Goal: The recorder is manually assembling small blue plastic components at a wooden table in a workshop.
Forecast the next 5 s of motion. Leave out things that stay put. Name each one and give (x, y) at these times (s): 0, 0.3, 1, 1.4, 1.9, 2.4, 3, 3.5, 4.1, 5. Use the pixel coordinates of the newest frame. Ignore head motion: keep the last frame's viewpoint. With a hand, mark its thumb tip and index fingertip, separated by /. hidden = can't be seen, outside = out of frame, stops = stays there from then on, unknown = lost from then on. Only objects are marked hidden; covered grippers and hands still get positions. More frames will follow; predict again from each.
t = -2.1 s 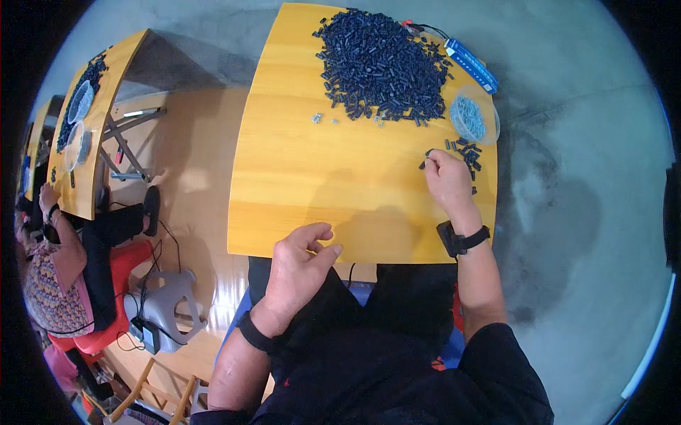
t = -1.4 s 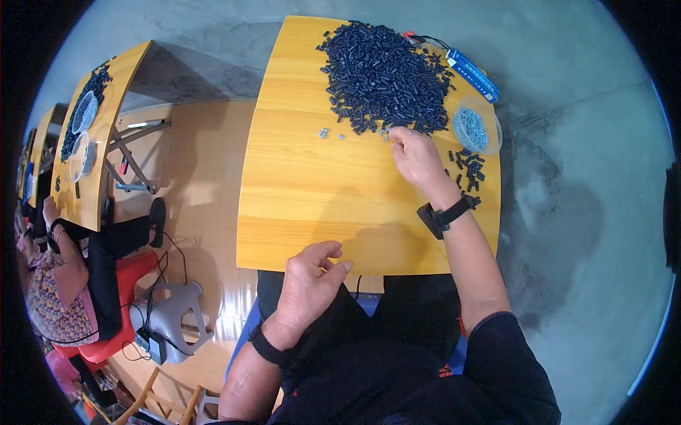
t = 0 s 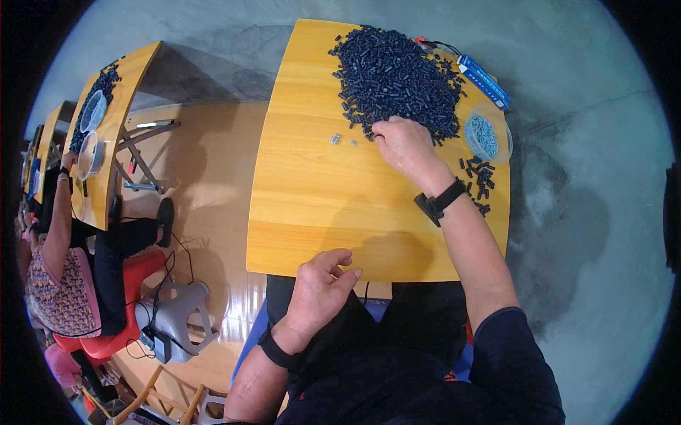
dark blue plastic housing: hidden hidden hidden hidden (372, 273) (368, 267) (369, 269) (366, 268) (349, 252) (356, 255)
right hand: (382, 137)/(383, 137) (387, 137)/(385, 138) (352, 240)/(353, 245) (362, 262)/(370, 260) (392, 260)/(377, 267) (381, 263)/(374, 267) (381, 262)/(366, 266) (379, 262)/(358, 269) (402, 162)/(403, 163) (398, 174)/(395, 175)

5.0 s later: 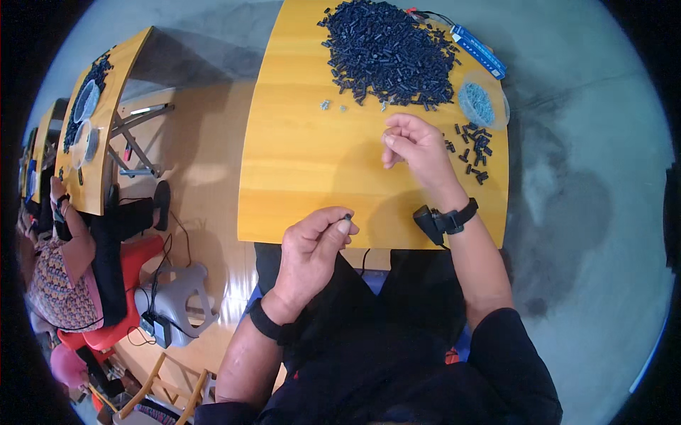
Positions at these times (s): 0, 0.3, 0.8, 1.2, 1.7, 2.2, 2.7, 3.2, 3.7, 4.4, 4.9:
dark blue plastic housing: (348, 217) (349, 212) (353, 216) (353, 217) (353, 215) (346, 210) (352, 213) (356, 216) (353, 223) (351, 233) (346, 225)
small spring with light blue tip: hidden (379, 163) (361, 208) (359, 211) (357, 215) (365, 197) (362, 206) (360, 213) (357, 222) hidden hidden
left hand: (344, 225)/(350, 216) (345, 220)/(351, 209) (351, 225)/(357, 211) (351, 226)/(356, 214) (350, 225)/(354, 215) (344, 221)/(347, 211) (351, 222)/(354, 210) (351, 224)/(359, 216) (358, 231)/(359, 221) (355, 240)/(359, 227) (348, 235)/(349, 222)
right hand: (390, 136)/(387, 137) (382, 164)/(375, 161) (370, 208)/(364, 205) (368, 211)/(361, 208) (367, 212)/(361, 213) (375, 193)/(368, 195) (372, 203)/(365, 203) (368, 213)/(363, 212) (365, 222)/(365, 220) (364, 236)/(361, 232) (361, 220)/(357, 209)

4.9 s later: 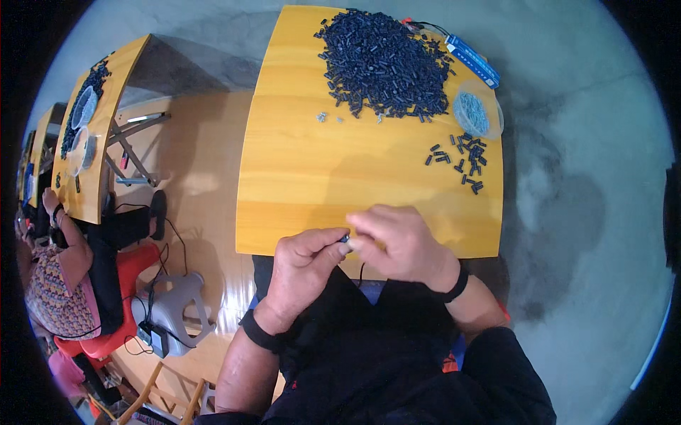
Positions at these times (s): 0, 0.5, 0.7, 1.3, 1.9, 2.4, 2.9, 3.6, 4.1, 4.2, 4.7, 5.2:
small dark blue plastic plunger: hidden hidden hidden (360, 134) (364, 161) (369, 194) (371, 227) (368, 234) (365, 232) stops
left hand: (345, 248)/(346, 235) (349, 248)/(350, 234) (349, 247)/(349, 234) (350, 246)/(348, 234) (348, 245)/(347, 232) (349, 242)/(346, 229) (353, 246)/(353, 234) stops
right hand: (359, 234)/(355, 223) (361, 116)/(362, 115) (358, 112)/(362, 115) (372, 136)/(368, 135) (363, 137)/(364, 139) (379, 189)/(374, 191) (381, 225)/(373, 223) (377, 234)/(369, 230) (373, 234)/(366, 231) stops

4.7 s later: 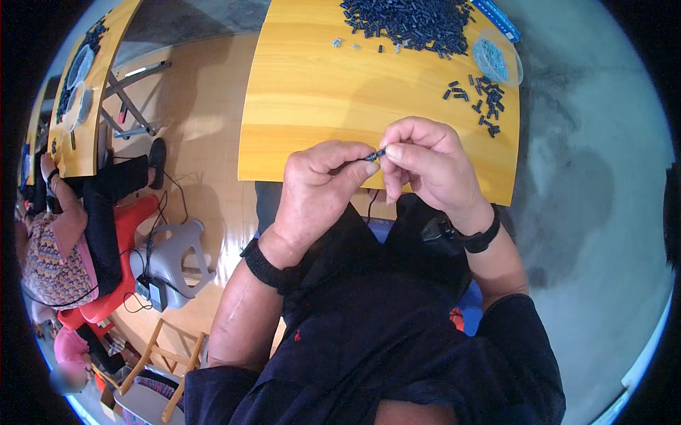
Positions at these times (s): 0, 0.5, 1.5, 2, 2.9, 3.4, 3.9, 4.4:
dark blue plastic housing: (371, 157) (373, 157) (371, 155) (375, 158) (381, 165) (386, 177) (390, 181) (399, 194)
small dark blue plastic plunger: (381, 152) (381, 154) (378, 152) (382, 156) (388, 165) (398, 176) (398, 180) hidden
left hand: (369, 167)/(369, 155) (370, 165)/(372, 155) (368, 160)/(372, 155) (375, 164)/(382, 158) (381, 177)/(385, 156) (390, 190)/(396, 167) (393, 191)/(401, 176) (401, 205)/(407, 194)
right hand: (392, 148)/(386, 153) (391, 148)/(384, 152) (392, 144)/(379, 143) (395, 148)/(383, 144) (398, 152)/(374, 176) (410, 168)/(376, 186) (399, 176)/(375, 189) (403, 190)/(388, 209)

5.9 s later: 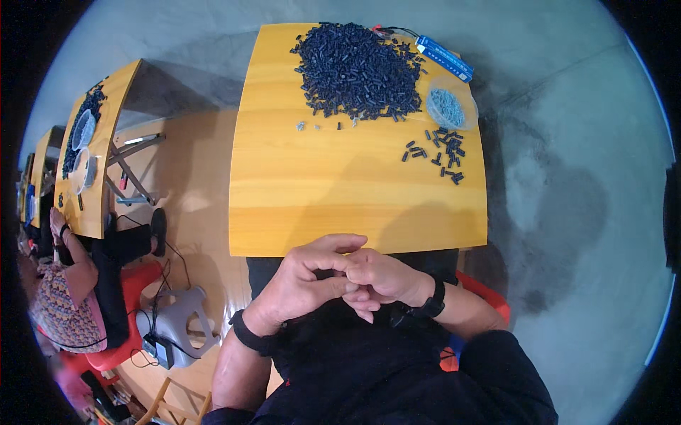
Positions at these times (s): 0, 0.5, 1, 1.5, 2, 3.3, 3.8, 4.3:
left hand: (353, 281)/(363, 271) (351, 286)/(360, 279) (341, 280)/(350, 270) (341, 258)/(345, 251) (342, 255)/(342, 247) (336, 248)/(333, 234) (336, 246)/(334, 234) (329, 243)/(329, 231)
right hand: (343, 266)/(352, 288) (335, 272)/(361, 296) (326, 262)/(342, 286) (348, 213)/(316, 251) (344, 222)/(328, 262) (348, 215)/(315, 256) stops

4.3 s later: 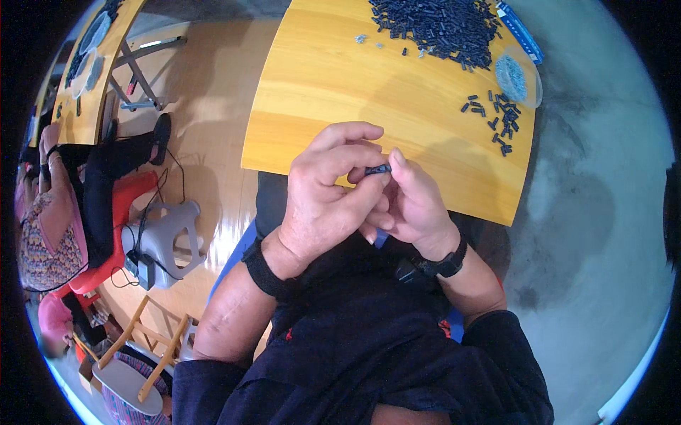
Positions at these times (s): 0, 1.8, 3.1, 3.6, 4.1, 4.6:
dark blue plastic housing: (376, 170) (396, 200) (413, 220) (398, 205) (397, 192) (381, 177)
small dark blue plastic plunger: (386, 168) hidden (424, 223) (416, 207) (409, 192) (393, 176)
left hand: (377, 177)/(381, 162) (394, 210)/(405, 198) (413, 232)/(424, 218) (399, 215)/(411, 209) (394, 197)/(399, 185) (379, 189)/(386, 175)
right hand: (403, 146)/(359, 183) (420, 197)/(380, 205) (435, 228)/(392, 214) (419, 208)/(386, 217) (428, 176)/(376, 192) (413, 174)/(390, 172)

